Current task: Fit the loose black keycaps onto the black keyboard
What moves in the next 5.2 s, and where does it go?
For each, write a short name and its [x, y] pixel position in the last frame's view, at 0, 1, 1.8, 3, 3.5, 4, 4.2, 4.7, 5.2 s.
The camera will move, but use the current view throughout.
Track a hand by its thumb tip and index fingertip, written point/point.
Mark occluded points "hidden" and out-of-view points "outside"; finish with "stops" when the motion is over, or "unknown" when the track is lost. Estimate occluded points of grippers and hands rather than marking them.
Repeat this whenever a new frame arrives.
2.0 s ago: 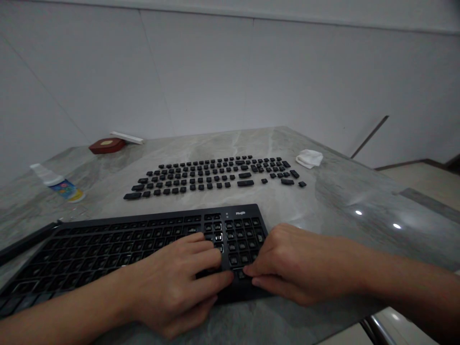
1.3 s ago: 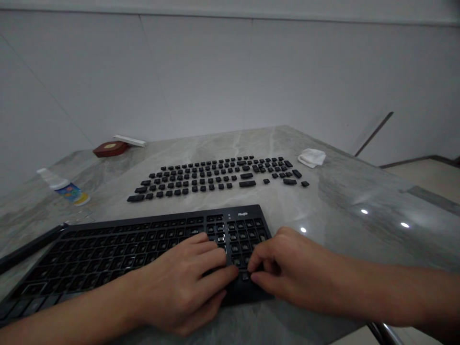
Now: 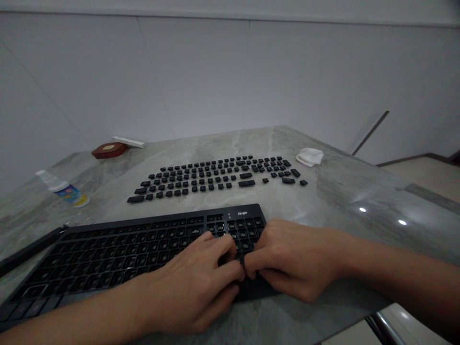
left hand: [230, 282]/[242, 284] [231, 284]/[238, 283] [233, 282]/[236, 283] [234, 264]/[243, 268] [235, 271]/[239, 278] [234, 270]/[238, 277] [233, 265]/[240, 272] [232, 268]/[238, 276] [232, 264]/[237, 274]
right hand: [269, 275]/[257, 285] [270, 274]/[265, 280] [264, 277]/[263, 284] [253, 265]/[257, 272] [259, 269]/[262, 274] [260, 268]/[263, 275] [259, 267]/[261, 275] stops

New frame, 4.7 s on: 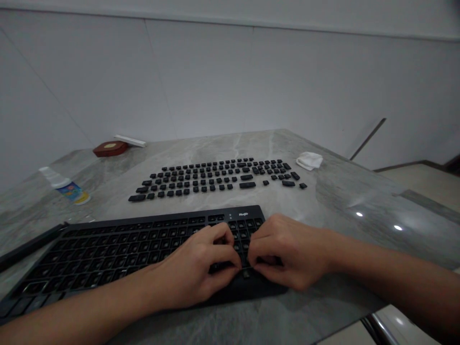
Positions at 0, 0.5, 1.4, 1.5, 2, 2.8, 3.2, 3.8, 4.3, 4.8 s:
left hand: [234, 268]/[239, 275] [233, 264]/[238, 273] [232, 264]/[237, 275] [233, 265]/[238, 279] [240, 268]/[240, 285] [236, 269]/[242, 283] [235, 267]/[243, 280] [234, 267]/[237, 284] stops
right hand: [263, 265]/[260, 274] [261, 265]/[259, 274] [261, 266]/[263, 273] [260, 267]/[264, 274] [261, 270]/[267, 276] [264, 269]/[268, 274] [261, 267]/[266, 273] [262, 268]/[269, 275] [276, 301]/[287, 302] outside/[300, 343]

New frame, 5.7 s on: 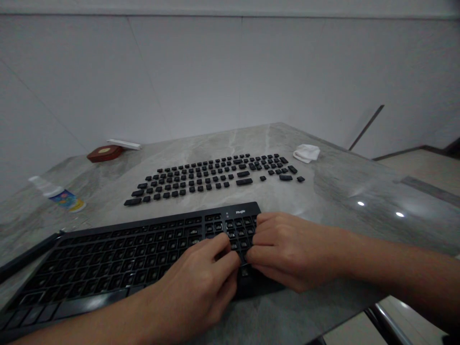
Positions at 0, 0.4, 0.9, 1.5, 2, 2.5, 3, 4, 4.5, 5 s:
left hand: [233, 267]/[235, 282] [234, 266]/[234, 280] [233, 267]/[234, 282] [234, 266]/[235, 280] [234, 266]/[235, 280] [228, 268]/[242, 273] [232, 265]/[236, 276] [235, 264]/[241, 278] stops
right hand: [254, 262]/[264, 269] [256, 265]/[270, 270] [258, 262]/[265, 268] [256, 263]/[270, 269] [251, 264]/[263, 270] [253, 264]/[262, 268] [252, 266]/[260, 268] [256, 265]/[254, 266] [256, 263]/[257, 267] [255, 265]/[259, 266]

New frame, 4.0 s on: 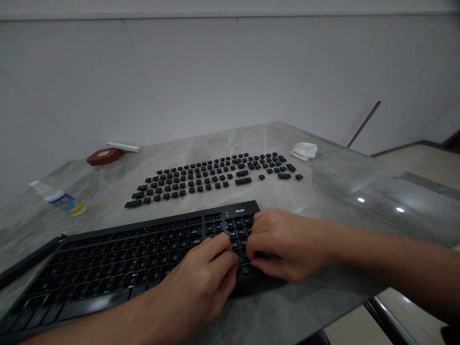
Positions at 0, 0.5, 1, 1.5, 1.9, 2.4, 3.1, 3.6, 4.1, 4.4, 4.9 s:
left hand: [235, 262]/[241, 276] [236, 260]/[241, 275] [237, 262]/[241, 276] [237, 261]/[240, 279] [233, 261]/[239, 278] [232, 260]/[239, 273] [233, 264]/[242, 277] [232, 273]/[246, 278] [227, 280]/[239, 287] [222, 269]/[239, 269] [224, 274]/[240, 285]
right hand: [256, 263]/[254, 264] [256, 261]/[257, 264] [255, 263]/[259, 264] [253, 262]/[257, 265] [254, 261]/[259, 265] [254, 263]/[256, 261] [257, 268]/[257, 266] [259, 265]/[263, 268] [274, 270]/[271, 278] [274, 273]/[266, 278] [275, 271]/[272, 279]

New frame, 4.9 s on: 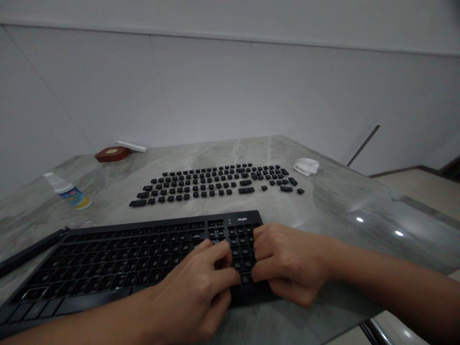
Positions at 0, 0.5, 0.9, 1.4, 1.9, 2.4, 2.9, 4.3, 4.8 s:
left hand: [225, 281]/[240, 294] [225, 282]/[240, 295] [226, 282]/[240, 293] [225, 282]/[238, 296] [225, 282]/[239, 293] [227, 281]/[238, 294] [227, 283]/[236, 296] [226, 280]/[240, 293] [224, 275]/[242, 285]
right hand: [275, 283]/[272, 290] [276, 263]/[276, 272] [275, 281]/[269, 286] [272, 286]/[273, 288] [277, 299]/[276, 304] [276, 305]/[270, 302] [272, 285]/[271, 294] [274, 271]/[266, 279] [274, 283]/[271, 287]

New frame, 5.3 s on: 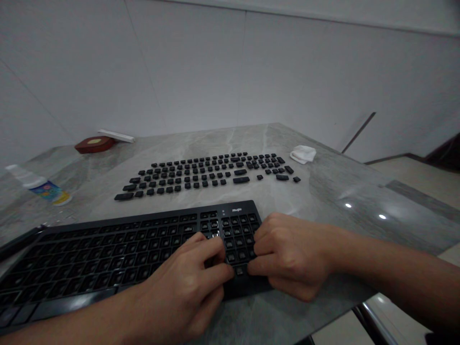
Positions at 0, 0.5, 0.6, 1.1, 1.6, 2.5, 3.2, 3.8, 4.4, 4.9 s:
left hand: [219, 271]/[235, 284] [216, 273]/[236, 280] [216, 268]/[233, 272] [227, 271]/[235, 275] [227, 277]/[233, 287] [228, 274]/[238, 280] [225, 259]/[230, 271] [227, 256]/[231, 269] [224, 260]/[230, 270] [220, 260]/[230, 271]
right hand: [268, 276]/[266, 277] [267, 269]/[266, 274] [267, 261]/[262, 268] [254, 273]/[256, 266] [260, 266]/[256, 268] [261, 273]/[250, 275] [253, 266]/[249, 259] [260, 275]/[245, 263] [251, 268]/[249, 263] [246, 272]/[245, 269]

